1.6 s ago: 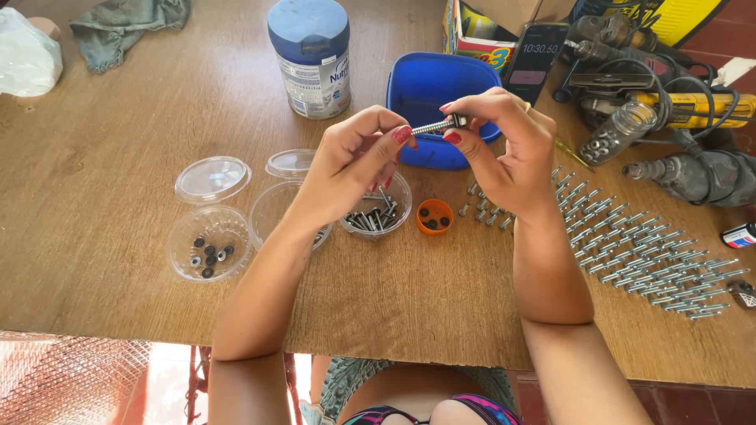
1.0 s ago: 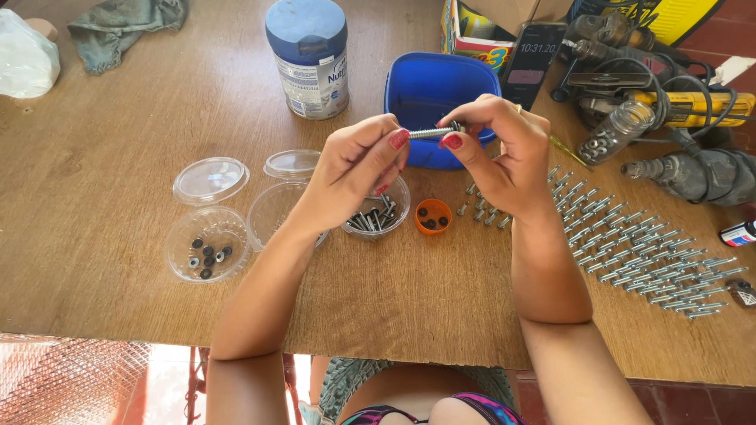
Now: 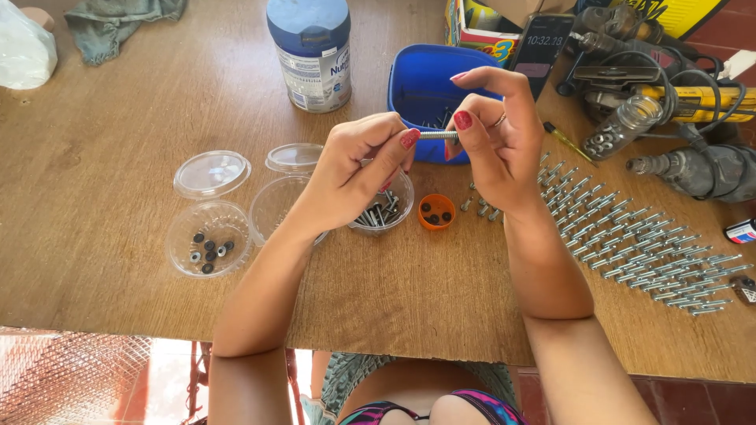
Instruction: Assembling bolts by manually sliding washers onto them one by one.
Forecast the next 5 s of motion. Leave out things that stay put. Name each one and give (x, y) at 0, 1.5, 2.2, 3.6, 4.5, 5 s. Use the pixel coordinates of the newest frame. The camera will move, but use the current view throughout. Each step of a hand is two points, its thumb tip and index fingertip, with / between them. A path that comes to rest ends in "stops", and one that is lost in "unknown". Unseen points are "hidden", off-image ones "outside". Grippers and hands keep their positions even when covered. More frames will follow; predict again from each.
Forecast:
silver hex-head bolt: (442, 135) (430, 127) (426, 127) (436, 139) (437, 130) (444, 147)
left hand: (412, 135)/(400, 172) (394, 123)/(399, 162) (395, 118)/(382, 159) (405, 136)/(405, 174) (406, 131)/(392, 169) (421, 147)/(401, 182)
right hand: (460, 113)/(463, 84) (438, 130)/(443, 121) (428, 135)/(447, 116) (441, 135)/(439, 136) (444, 133)/(451, 115) (467, 127)/(449, 117)

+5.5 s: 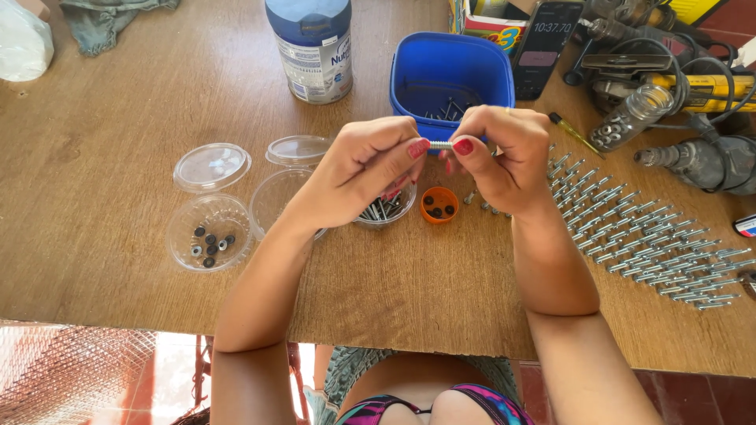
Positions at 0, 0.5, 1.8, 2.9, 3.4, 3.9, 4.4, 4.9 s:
silver hex-head bolt: (443, 145) (439, 134) (420, 132) (428, 129) (428, 129) (435, 132) (424, 127) (430, 129)
black rubber washer: (450, 131) (449, 137) (422, 132) stops
left hand: (419, 145)/(419, 185) (402, 128)/(403, 169) (425, 143)/(427, 123) (426, 140)/(428, 129) (424, 141)/(425, 123) (429, 145)/(430, 133) (423, 140)/(422, 120) (426, 140)/(427, 126)
right hand: (454, 137)/(450, 158) (429, 141)/(439, 121) (438, 124)/(427, 130) (444, 114)/(440, 149) (437, 129)/(435, 130) (451, 112)/(449, 145) (434, 122)/(431, 127) (446, 110)/(444, 156)

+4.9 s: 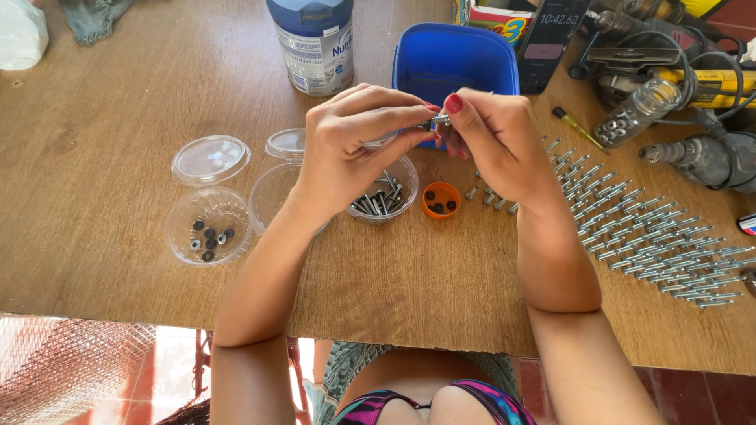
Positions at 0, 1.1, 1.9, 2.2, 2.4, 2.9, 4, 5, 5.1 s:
right hand: (451, 100)/(448, 149) (446, 110)/(443, 132) (452, 102)/(450, 147) (443, 117)/(436, 117) (437, 125)/(444, 113) (451, 97)/(457, 147) (449, 102)/(446, 129) (453, 106)/(454, 139) (449, 115)/(444, 121)

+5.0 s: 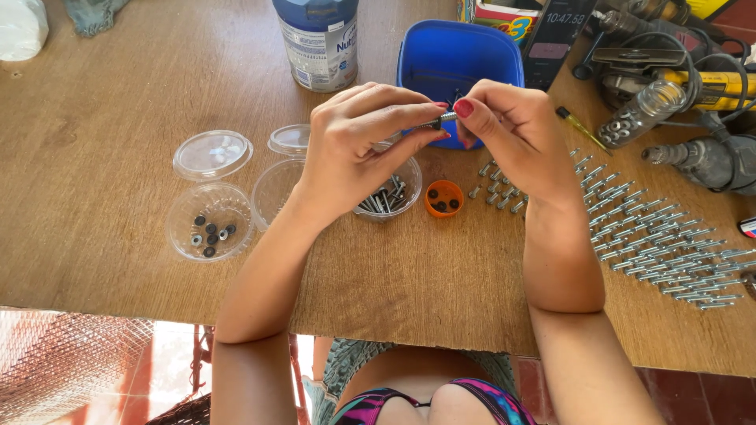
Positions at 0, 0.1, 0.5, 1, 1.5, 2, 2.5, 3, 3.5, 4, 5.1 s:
silver hex-head bolt: (443, 118) (441, 117) (442, 116) (438, 114) (443, 114) (443, 114) (435, 105) (445, 108) (434, 101) (447, 108) (437, 107)
black rubber washer: (436, 123) (436, 121) (429, 120) (427, 118) (428, 119) (428, 117) (425, 108) (430, 115) (424, 103) (430, 114) (425, 111)
left hand: (445, 132)/(442, 114) (442, 134)/(440, 113) (438, 128)/(436, 115) (427, 121)/(435, 111) (436, 128)/(435, 114) (432, 124)/(436, 109) (432, 119)/(432, 97) (430, 119)/(438, 108) (430, 116)/(427, 93) (433, 117)/(438, 105) (433, 121)/(430, 101)
right hand: (461, 104)/(460, 137) (457, 112)/(450, 118) (468, 121)/(448, 105) (450, 112)/(441, 121) (456, 127)/(455, 92) (460, 95)/(457, 122) (447, 110)/(468, 102) (460, 87)/(454, 139) (451, 96)/(455, 91) (467, 86)/(472, 137) (457, 99)/(451, 116)

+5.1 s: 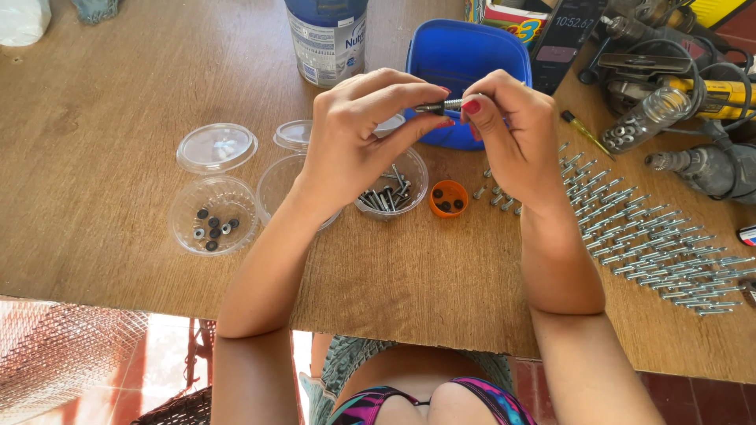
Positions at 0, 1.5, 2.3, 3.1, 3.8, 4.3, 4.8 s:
silver hex-head bolt: (450, 105) (460, 116) (460, 121) (455, 115) stops
black rubber washer: (439, 109) (449, 121) (450, 124) (445, 118) stops
left hand: (447, 120)/(445, 99) (453, 132)/(452, 109) (455, 135)/(455, 114) (448, 129)/(449, 110) (450, 131)/(454, 113) (447, 128)/(452, 108) (445, 125)/(448, 109)
right hand: (471, 98)/(462, 115) (469, 109)/(466, 128) (471, 98)/(476, 154) (468, 96)/(466, 150) (470, 103)/(448, 124) (461, 105)/(453, 116) (467, 100)/(442, 130)

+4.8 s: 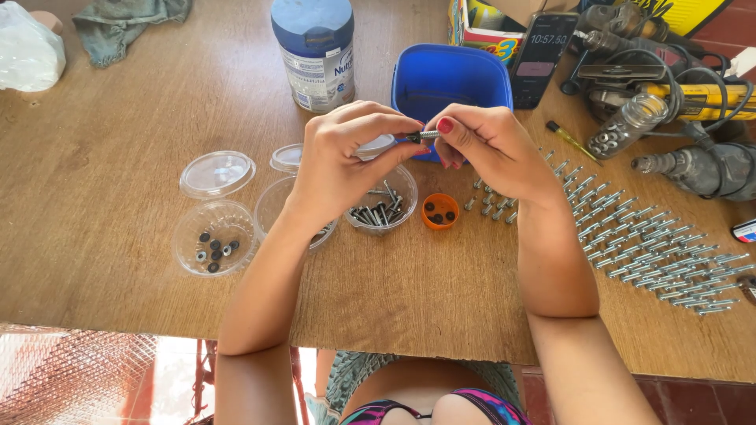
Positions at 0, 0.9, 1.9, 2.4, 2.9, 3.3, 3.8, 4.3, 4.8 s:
silver hex-head bolt: (430, 135) (406, 138) hidden hidden hidden hidden hidden hidden hidden
black rubber washer: (416, 137) (329, 146) hidden hidden hidden hidden hidden hidden hidden
left hand: (420, 143)/(421, 128) (344, 154)/(334, 138) (228, 244)/(223, 236) (361, 199)/(360, 186) (444, 162)/(434, 144) (416, 146)/(406, 128) (420, 137)/(423, 132) (412, 121)/(418, 115) (416, 123)/(421, 120)
right hand: (441, 120)/(421, 148) (400, 141)/(403, 137) (341, 188)/(330, 189) (383, 208)/(380, 200) (378, 192)/(375, 187) (369, 187)/(355, 169) (450, 98)/(451, 82) (456, 117)/(470, 87) (451, 119)/(462, 82)

